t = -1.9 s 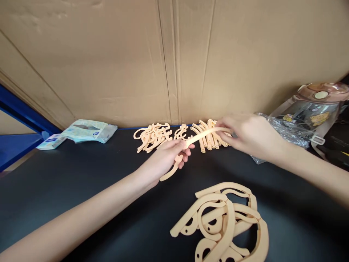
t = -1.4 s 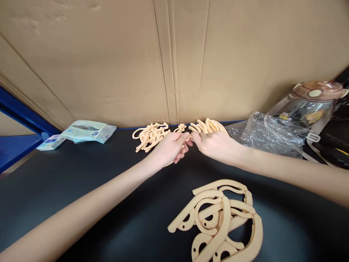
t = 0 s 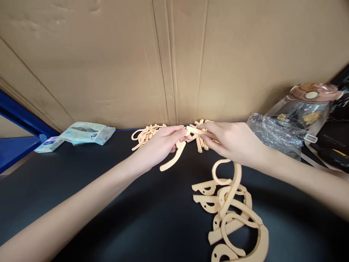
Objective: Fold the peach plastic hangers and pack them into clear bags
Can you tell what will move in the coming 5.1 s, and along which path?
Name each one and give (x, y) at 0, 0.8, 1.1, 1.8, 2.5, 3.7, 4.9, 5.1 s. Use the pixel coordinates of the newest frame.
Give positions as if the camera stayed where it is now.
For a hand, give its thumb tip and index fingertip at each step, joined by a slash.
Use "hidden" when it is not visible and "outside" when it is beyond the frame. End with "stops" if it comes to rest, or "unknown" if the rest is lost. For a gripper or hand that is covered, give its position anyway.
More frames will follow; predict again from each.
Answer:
peach folding hanger: (228, 166) (216, 151) (187, 134) (186, 161) (192, 142) (195, 126) (231, 123) (210, 114)
left hand: (188, 130)/(189, 142) (170, 125)/(167, 133) (193, 140)/(194, 147) (201, 168)/(186, 170) (189, 130)/(188, 133) (186, 120)/(181, 129) (188, 124)/(182, 129) (193, 124)/(200, 138)
right hand: (204, 135)/(204, 139) (217, 108)/(215, 111) (216, 121)/(219, 121) (203, 151)/(199, 152) (204, 117)/(204, 125) (194, 122)/(194, 124) (219, 98)/(213, 104) (220, 94)/(222, 96)

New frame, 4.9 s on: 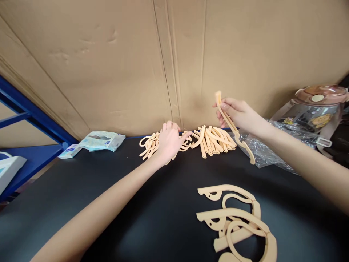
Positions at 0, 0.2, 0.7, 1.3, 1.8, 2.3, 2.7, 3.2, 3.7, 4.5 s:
peach folding hanger: (233, 129) (212, 120) (189, 135) (198, 134) (215, 128) hidden hidden hidden hidden hidden
peach folding hanger: (252, 234) (252, 234) (252, 234) (252, 234) (252, 234) (252, 234) (246, 227) (242, 176) (247, 137) (192, 139)
left hand: (192, 130)/(186, 135) (196, 130)/(204, 143) (190, 138)/(188, 144) (198, 141)/(203, 148) (171, 141)/(165, 135) (205, 194)/(199, 190) (209, 198)/(203, 195) (195, 142)/(198, 154) (172, 131)/(168, 138) (196, 141)/(200, 148)
right hand: (220, 105)/(214, 110) (220, 102)/(222, 103) (201, 134)/(199, 132) (207, 137)/(202, 138) (218, 126)/(212, 122) (218, 126)/(216, 128) (216, 211)/(225, 208) (211, 143)/(207, 148) (204, 110)/(207, 120) (214, 130)/(223, 134)

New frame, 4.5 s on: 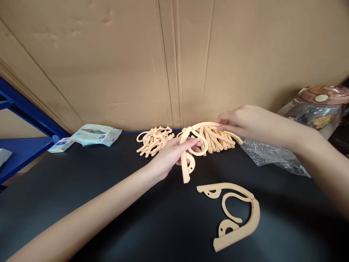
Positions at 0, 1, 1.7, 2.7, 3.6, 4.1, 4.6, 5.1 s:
peach folding hanger: (194, 136) (206, 157) (193, 136) (198, 125) (198, 130) (233, 137) (192, 122) (187, 134)
left hand: (198, 138)/(201, 146) (205, 156)/(202, 169) (192, 126)/(185, 133) (193, 127)/(192, 141) (196, 130)/(197, 143) (208, 126)/(204, 133) (191, 128)/(194, 136) (186, 131)/(186, 148)
right hand: (217, 127)/(226, 132) (222, 118)/(220, 120) (200, 130)/(200, 131) (220, 119)/(204, 120) (210, 131)/(204, 131) (221, 114)/(215, 121) (216, 119)/(220, 110) (201, 137)/(198, 138)

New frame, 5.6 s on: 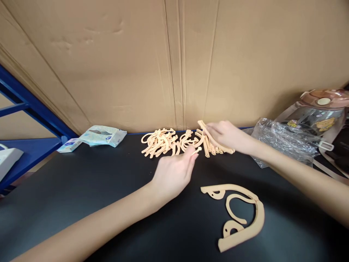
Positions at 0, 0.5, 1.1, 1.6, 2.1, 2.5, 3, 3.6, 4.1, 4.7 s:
peach folding hanger: (210, 137) (216, 133) hidden hidden hidden hidden hidden hidden hidden hidden
peach folding hanger: (244, 211) (244, 211) (244, 211) (244, 211) (245, 206) (230, 180) (240, 173) (251, 130) (191, 130) (186, 135)
peach hanger hook: (146, 138) (146, 138) (165, 123) (189, 136) hidden hidden hidden hidden hidden hidden
left hand: (192, 152)/(192, 158) (149, 134)/(147, 130) (150, 127)/(152, 128) (181, 133)/(177, 140) (213, 195)/(206, 191) (205, 149)/(203, 154) (194, 140)/(193, 151) (169, 127)/(166, 137) (195, 131)/(195, 139) (190, 132)/(195, 137)
right hand: (208, 129)/(208, 138) (208, 124)/(214, 127) (169, 118)/(172, 119) (192, 128)/(192, 130) (225, 188)/(223, 187) (215, 154)/(221, 156) (208, 142)/(204, 143) (212, 100)/(206, 108) (221, 104)/(227, 96) (212, 130)/(202, 132)

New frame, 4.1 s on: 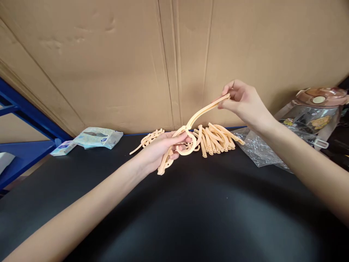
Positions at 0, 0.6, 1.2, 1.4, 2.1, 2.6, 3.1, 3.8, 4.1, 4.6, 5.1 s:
peach folding hanger: (187, 132) (182, 137) (185, 150) (178, 149) (209, 121) (242, 144) (189, 122) (183, 132) (183, 133) (223, 123) (230, 130)
left hand: (191, 132)/(191, 140) (186, 134)/(191, 139) (187, 136)/(190, 139) (186, 139)/(189, 139) (186, 124)/(185, 137) (200, 151)/(199, 163) (174, 122)/(183, 137) (182, 131)/(184, 141) (179, 132)/(181, 141) (168, 133)/(164, 137) (185, 135)/(182, 135)
right hand: (217, 105)/(222, 97) (208, 131)/(199, 133) (211, 124)/(213, 125) (211, 118)/(214, 122) (198, 120)/(192, 118) (205, 113)/(198, 119) (220, 101)/(220, 98) (202, 139)/(197, 140) (191, 138)/(193, 148) (214, 112)/(212, 119) (215, 119)/(217, 114)

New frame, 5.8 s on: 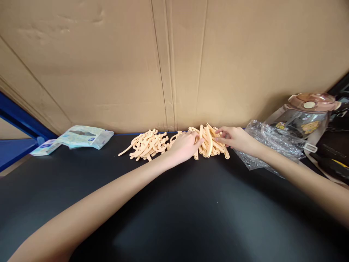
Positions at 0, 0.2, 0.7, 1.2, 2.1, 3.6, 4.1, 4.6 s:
peach hanger hook: hidden hidden hidden hidden hidden hidden (165, 155) (178, 184)
left hand: (203, 138)/(200, 141) (203, 138)/(204, 137) (210, 149)/(208, 141) (205, 156)/(202, 151) (221, 150)/(224, 144) (159, 148)/(159, 150) (161, 154)/(163, 156) (176, 192)/(176, 198)
right hand: (215, 139)/(215, 136) (216, 134)/(217, 136) (210, 137)/(216, 142) (210, 135)/(217, 141) (219, 129)/(217, 131) (209, 172)/(203, 169) (207, 182)/(201, 180) (207, 190)/(200, 184)

